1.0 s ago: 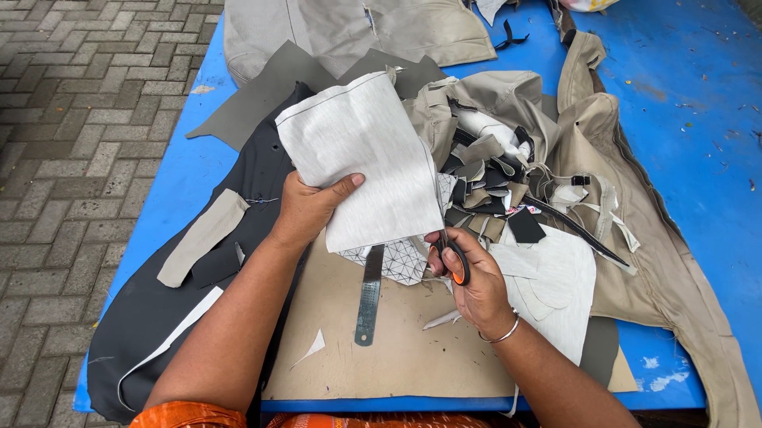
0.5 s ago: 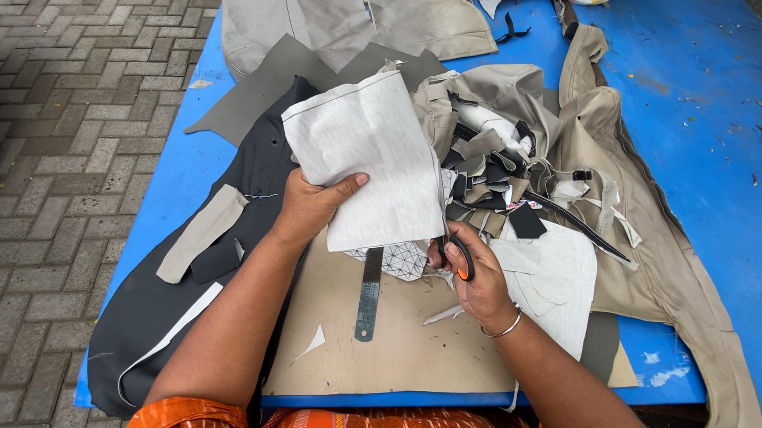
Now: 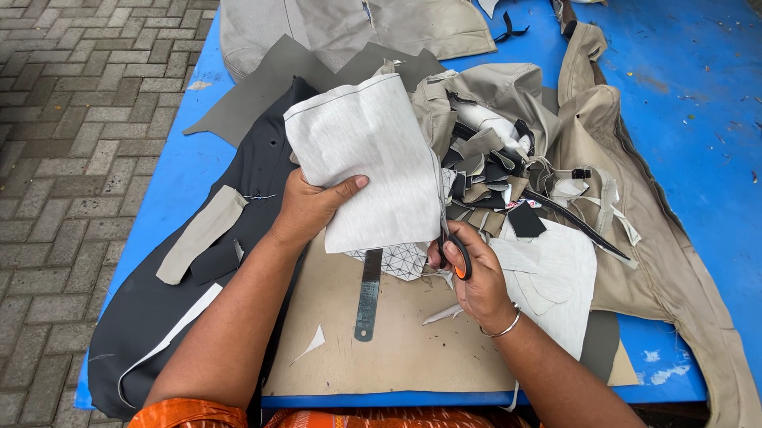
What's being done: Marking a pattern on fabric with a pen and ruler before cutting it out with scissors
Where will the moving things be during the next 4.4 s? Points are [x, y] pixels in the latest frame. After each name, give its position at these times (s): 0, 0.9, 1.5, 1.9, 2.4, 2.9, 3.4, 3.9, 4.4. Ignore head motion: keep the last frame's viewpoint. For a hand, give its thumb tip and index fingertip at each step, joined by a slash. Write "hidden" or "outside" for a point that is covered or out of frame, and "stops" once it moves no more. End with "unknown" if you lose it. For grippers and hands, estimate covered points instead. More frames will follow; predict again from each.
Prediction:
white fabric piece with pen lines: [371, 166] [377, 173] [383, 184] [384, 186] [383, 191] [382, 197] [383, 200] [381, 206] [384, 210]
left hand: [364, 181]/[352, 168] [372, 188]/[361, 174] [378, 196]/[367, 174] [378, 201]/[368, 174] [376, 207]/[368, 171] [381, 215]/[377, 174] [353, 174]/[349, 133] [354, 168]/[347, 148] [359, 171]/[351, 152]

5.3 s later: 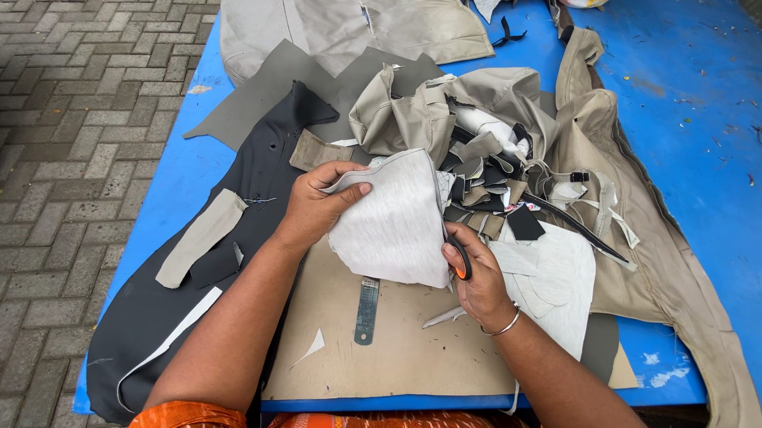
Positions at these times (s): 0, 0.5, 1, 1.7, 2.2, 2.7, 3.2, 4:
white fabric piece with pen lines: [391, 219] [391, 223] [394, 223] [395, 226] [396, 228] [398, 231] stops
left hand: [370, 186]/[366, 167] [372, 190]/[367, 171] [373, 190]/[371, 173] [377, 197]/[375, 179] [379, 204]/[378, 186] [386, 208]/[386, 191] [388, 212]/[390, 194] [367, 178]/[385, 186]
right hand: [446, 247]/[437, 227] [448, 246]/[438, 227] [453, 247]/[446, 231] [451, 245]/[444, 228] [455, 245]/[446, 229] [457, 244]/[449, 228] [458, 244]/[451, 227] [445, 239]/[444, 212]

